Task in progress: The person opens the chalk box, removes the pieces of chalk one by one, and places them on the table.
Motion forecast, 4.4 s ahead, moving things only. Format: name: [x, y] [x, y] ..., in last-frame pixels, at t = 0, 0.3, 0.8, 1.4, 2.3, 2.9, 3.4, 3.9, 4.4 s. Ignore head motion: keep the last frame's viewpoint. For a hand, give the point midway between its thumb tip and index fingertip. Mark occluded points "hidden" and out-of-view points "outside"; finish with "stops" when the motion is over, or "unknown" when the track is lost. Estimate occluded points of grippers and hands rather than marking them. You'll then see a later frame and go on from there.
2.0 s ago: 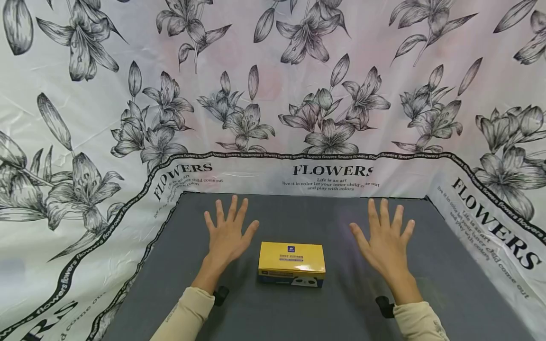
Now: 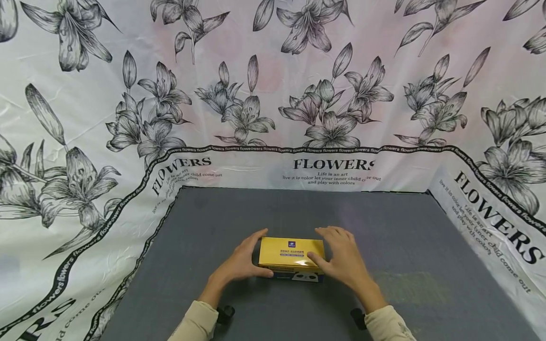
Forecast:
right hand: [315, 241] [306, 246] [300, 255] [300, 255] [305, 252] [306, 253] [307, 247] [316, 239] [321, 239]

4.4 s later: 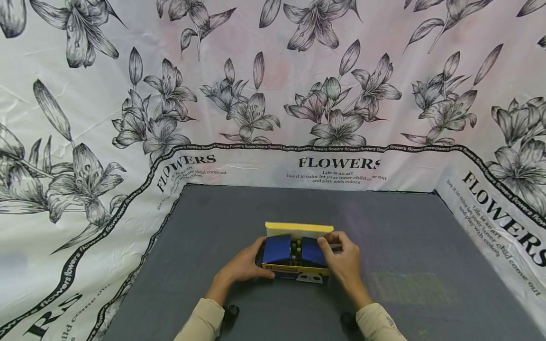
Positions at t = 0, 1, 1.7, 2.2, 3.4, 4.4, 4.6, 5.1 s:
left hand: [277, 253] [277, 254] [277, 255] [277, 251] [275, 236] [261, 246] [261, 247] [267, 248]
right hand: [325, 239] [325, 237] [326, 236] [319, 240] [337, 238] [348, 251] [344, 251] [338, 253]

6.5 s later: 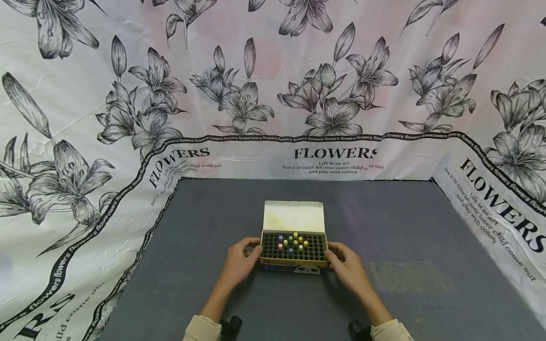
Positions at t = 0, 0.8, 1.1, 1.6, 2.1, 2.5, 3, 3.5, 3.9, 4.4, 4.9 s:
bright yellow chalk stick: [305, 243] [305, 243] [305, 243] [305, 243] [305, 243] [305, 243] [305, 242] [306, 240] [305, 239] [308, 238] [324, 233]
right hand: [329, 246] [324, 238] [316, 237] [309, 240] [308, 241] [308, 241] [308, 240] [308, 237] [309, 236] [313, 230] [330, 223]

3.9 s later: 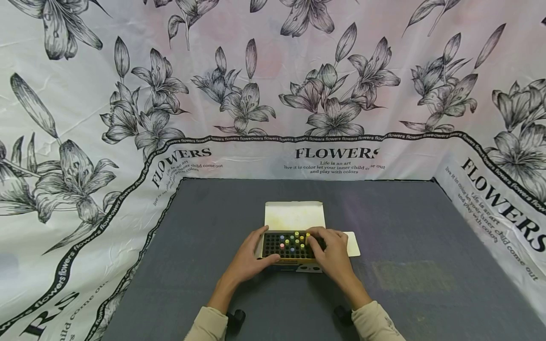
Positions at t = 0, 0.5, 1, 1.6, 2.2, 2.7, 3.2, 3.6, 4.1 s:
bright yellow chalk stick: [307, 239] [310, 237] [326, 232] [367, 236] [373, 269] [372, 273] stops
right hand: [310, 235] [315, 230] [332, 222] [373, 222] [370, 251] [369, 257] [372, 240] [359, 228] [323, 239]

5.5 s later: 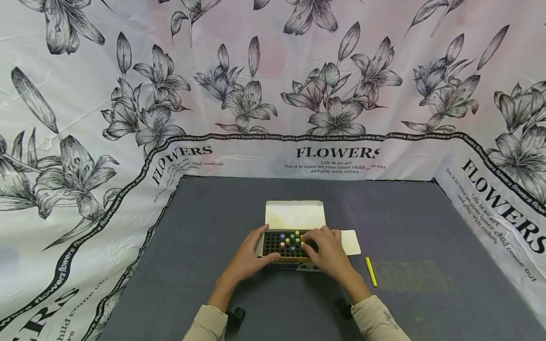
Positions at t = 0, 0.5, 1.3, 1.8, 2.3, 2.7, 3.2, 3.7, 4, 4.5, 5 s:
pale yellow chalk stick: [303, 243] [303, 241] [311, 234] [348, 230] [375, 245] [384, 266] [382, 273] stops
right hand: [305, 243] [305, 241] [318, 228] [356, 220] [381, 231] [382, 248] [377, 257] [376, 257] [377, 253] [364, 227] [315, 240]

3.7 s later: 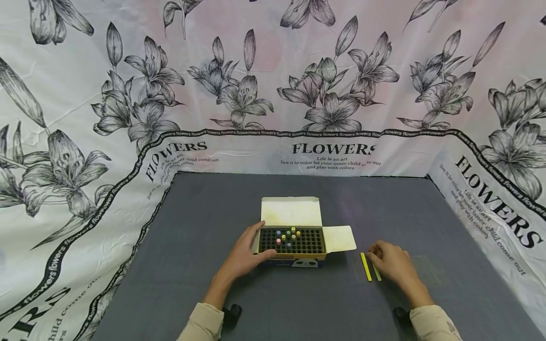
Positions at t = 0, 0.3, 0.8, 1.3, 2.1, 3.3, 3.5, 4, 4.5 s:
dark blue chalk stick: [288, 245] [288, 245] [288, 245] [288, 245] [288, 245] [290, 243] [291, 242] [296, 238] [321, 227]
right hand: [371, 253] [372, 249] [359, 224] [311, 237] [292, 245] [293, 241] [294, 239] [302, 232] [330, 220]

